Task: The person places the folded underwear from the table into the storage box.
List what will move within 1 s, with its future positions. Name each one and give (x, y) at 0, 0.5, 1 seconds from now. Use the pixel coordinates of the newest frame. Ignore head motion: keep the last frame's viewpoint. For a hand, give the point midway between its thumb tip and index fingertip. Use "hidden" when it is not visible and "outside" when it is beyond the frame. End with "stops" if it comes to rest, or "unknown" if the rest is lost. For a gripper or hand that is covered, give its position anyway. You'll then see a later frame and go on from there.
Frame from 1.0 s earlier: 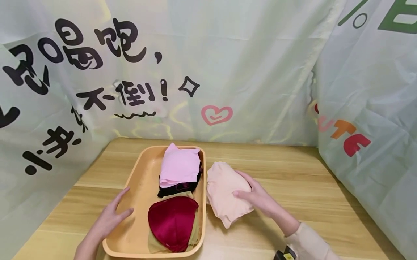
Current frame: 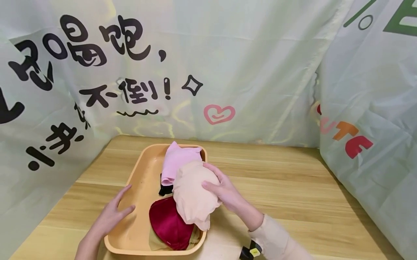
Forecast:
folded pale pink bra: (195, 194) (180, 202) (174, 214)
right hand: (205, 174) (187, 184) (180, 201)

